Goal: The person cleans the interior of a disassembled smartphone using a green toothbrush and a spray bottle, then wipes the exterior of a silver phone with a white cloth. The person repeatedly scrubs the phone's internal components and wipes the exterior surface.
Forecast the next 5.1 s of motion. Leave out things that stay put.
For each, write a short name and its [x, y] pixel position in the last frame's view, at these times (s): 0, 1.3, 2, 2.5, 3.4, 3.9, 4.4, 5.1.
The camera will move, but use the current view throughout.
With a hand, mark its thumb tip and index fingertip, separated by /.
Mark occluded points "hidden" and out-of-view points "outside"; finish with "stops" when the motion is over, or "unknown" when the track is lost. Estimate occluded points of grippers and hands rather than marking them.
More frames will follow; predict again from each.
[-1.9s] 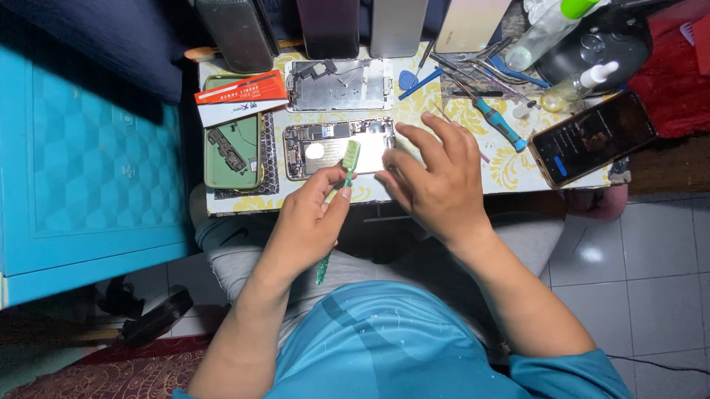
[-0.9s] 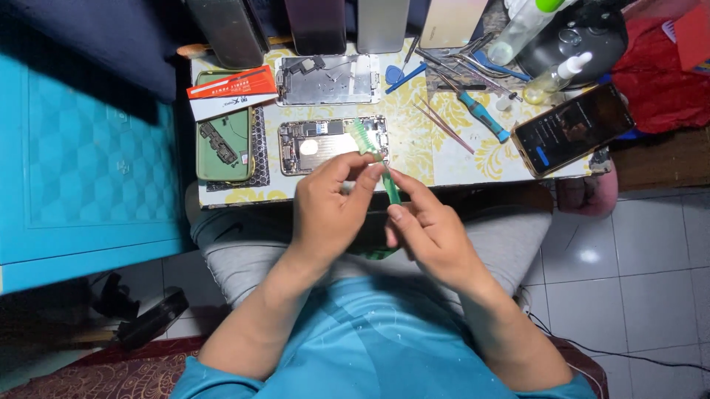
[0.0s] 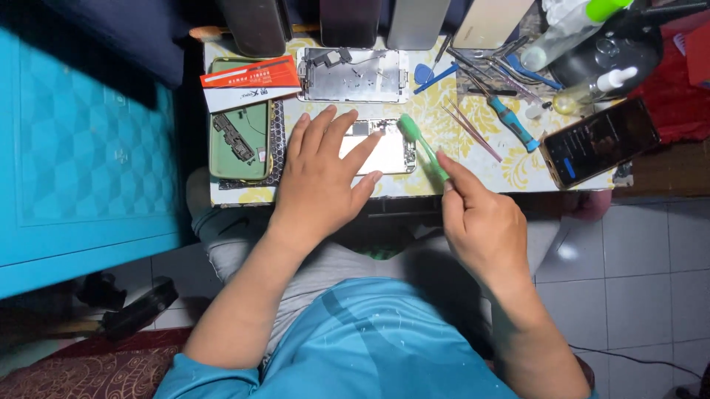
green toothbrush: [439, 168] [445, 166] [451, 187] [457, 190] [432, 161] [433, 163] [431, 162] [432, 156]
right hand: [455, 190]/[440, 159] [465, 190]/[451, 160] [466, 208]/[451, 179] [475, 207]/[460, 183] [450, 184]/[436, 155] [449, 179]/[436, 150] [446, 176]/[434, 151] [439, 168]/[428, 141]

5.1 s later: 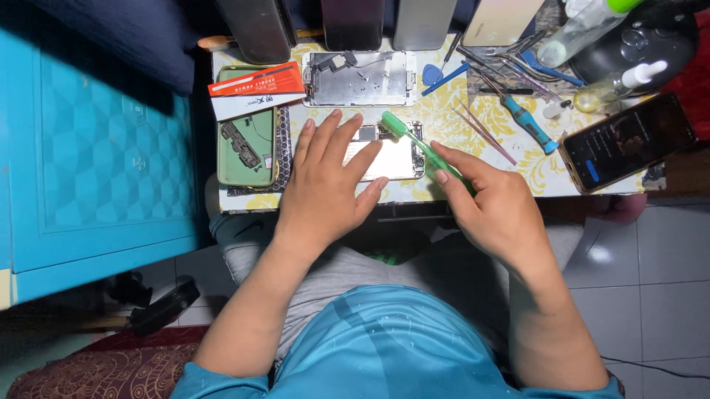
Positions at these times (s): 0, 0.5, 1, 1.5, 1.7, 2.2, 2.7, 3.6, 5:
green toothbrush: [437, 162] [436, 170] [449, 160] [463, 164] [452, 188] [462, 190] [500, 194] [408, 142] [405, 193]
clear spray bottle with green cap: [577, 31] [577, 31] [577, 31] [577, 31] [577, 31] [577, 31] [577, 31] [577, 31] [490, 185]
left hand: [388, 176]/[378, 144] [386, 177]/[378, 145] [384, 176]/[381, 145] [382, 176]/[379, 145] [384, 176]/[380, 146] [382, 176]/[379, 145] [383, 177]/[376, 144] [425, 134]/[436, 160] [416, 177]/[421, 206]
right hand: [444, 174]/[433, 146] [447, 184]/[435, 162] [461, 175]/[453, 149] [475, 183]/[474, 154] [468, 208]/[459, 177] [477, 209]/[469, 180] [515, 211]/[510, 182] [667, 1]/outside [477, 187]/[534, 125]

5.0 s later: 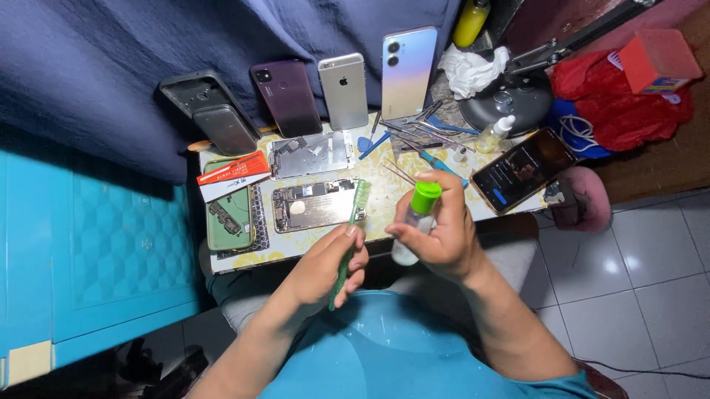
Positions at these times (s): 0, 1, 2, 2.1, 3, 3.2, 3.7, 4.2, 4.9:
green toothbrush: [349, 238] [349, 248] [335, 242] [316, 246] [291, 240] [291, 241] [330, 246] [406, 216] [387, 231]
clear spray bottle with green cap: [416, 222] [382, 212] [416, 157] [456, 147] [464, 88] [465, 88] [458, 103] stops
left hand: [354, 225]/[364, 246] [351, 240]/[371, 246] [333, 243]/[353, 249] [321, 236]/[335, 246] [291, 223]/[299, 238] [291, 223]/[297, 238] [322, 239]/[343, 242] [327, 226]/[315, 186] [321, 222]/[305, 181]
right hand: [390, 227]/[419, 178] [385, 221]/[365, 209] [410, 179]/[400, 145] [435, 151]/[443, 121] [449, 90]/[483, 59] [449, 92]/[484, 58] [340, 273]/[343, 245] [417, 223]/[409, 209] [403, 251]/[392, 237]

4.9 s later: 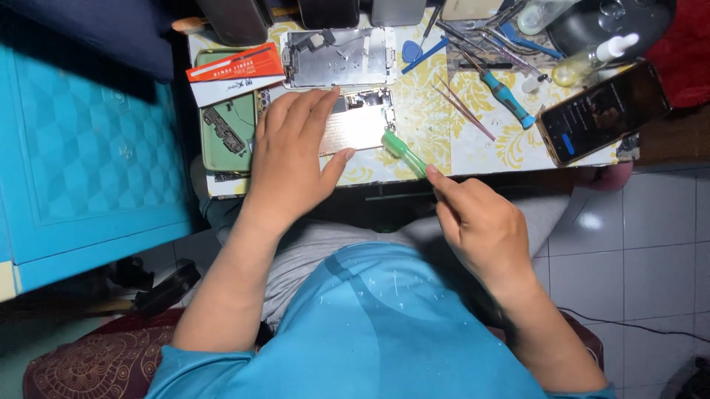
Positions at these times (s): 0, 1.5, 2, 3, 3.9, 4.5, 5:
green toothbrush: [426, 173] [413, 127] [508, 149] [488, 173] [474, 148] [459, 135] [435, 129]
opened silver phone housing: [342, 122] [342, 124] [346, 129] [334, 135] stops
left hand: [347, 152]/[334, 94] [345, 152]/[330, 90] [345, 166]/[357, 98] [316, 131]/[369, 120] [350, 165]/[324, 122] [343, 162]/[333, 125] [366, 173]/[359, 122]
right hand: [442, 199]/[431, 181] [422, 156]/[419, 133] [510, 171]/[507, 142] [476, 187]/[482, 156] [470, 159]/[467, 139] [458, 144]/[466, 130] [533, 91]/[548, 68]

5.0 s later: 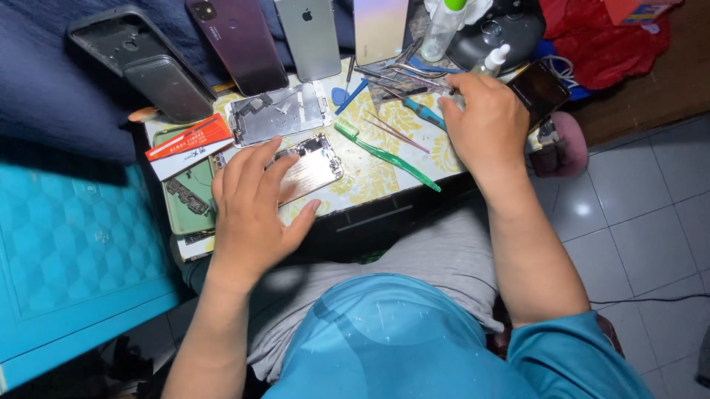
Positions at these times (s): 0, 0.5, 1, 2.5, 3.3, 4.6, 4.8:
small translucent cap with black piece: [454, 98] [411, 162] [381, 182] [347, 182] [348, 180] [333, 177] [320, 178]
left hand: [314, 203]/[295, 160] [388, 191]/[387, 152] [363, 208]/[365, 178] [313, 165]/[340, 221] [317, 166]/[346, 213] [326, 181]/[339, 177] [310, 194]/[327, 177]
right hand: [445, 102]/[451, 81] [413, 168]/[412, 108] [391, 190]/[391, 157] [350, 175]/[345, 171] [349, 174]/[342, 167] [359, 141]/[363, 120] outside

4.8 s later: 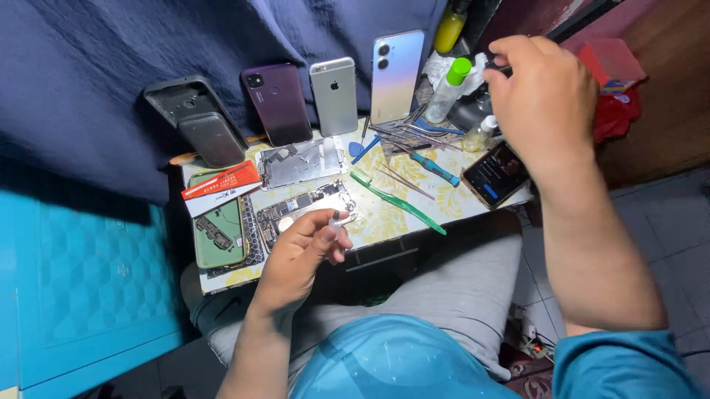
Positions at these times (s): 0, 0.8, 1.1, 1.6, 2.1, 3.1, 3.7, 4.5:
small translucent cap with black piece: [338, 218] [340, 223] hidden hidden hidden hidden hidden [387, 211]
crumpled white tissue: [446, 70] [519, 31] [368, 182] [363, 208] [372, 201] [374, 214] [371, 221] [390, 215]
left hand: [332, 231]/[346, 217] [335, 225]/[348, 214] [363, 208]/[370, 191] [367, 230]/[384, 209] [365, 205]/[373, 170] [382, 220]/[392, 180] [361, 220]/[393, 183] [395, 223]/[395, 205]
right hand: [492, 75]/[496, 49] [560, 48]/[556, 23] [390, 239]/[378, 205] [388, 213]/[381, 194] [388, 193]/[380, 191] [384, 219]/[378, 207] [379, 222]/[375, 217] [398, 220]/[403, 207]

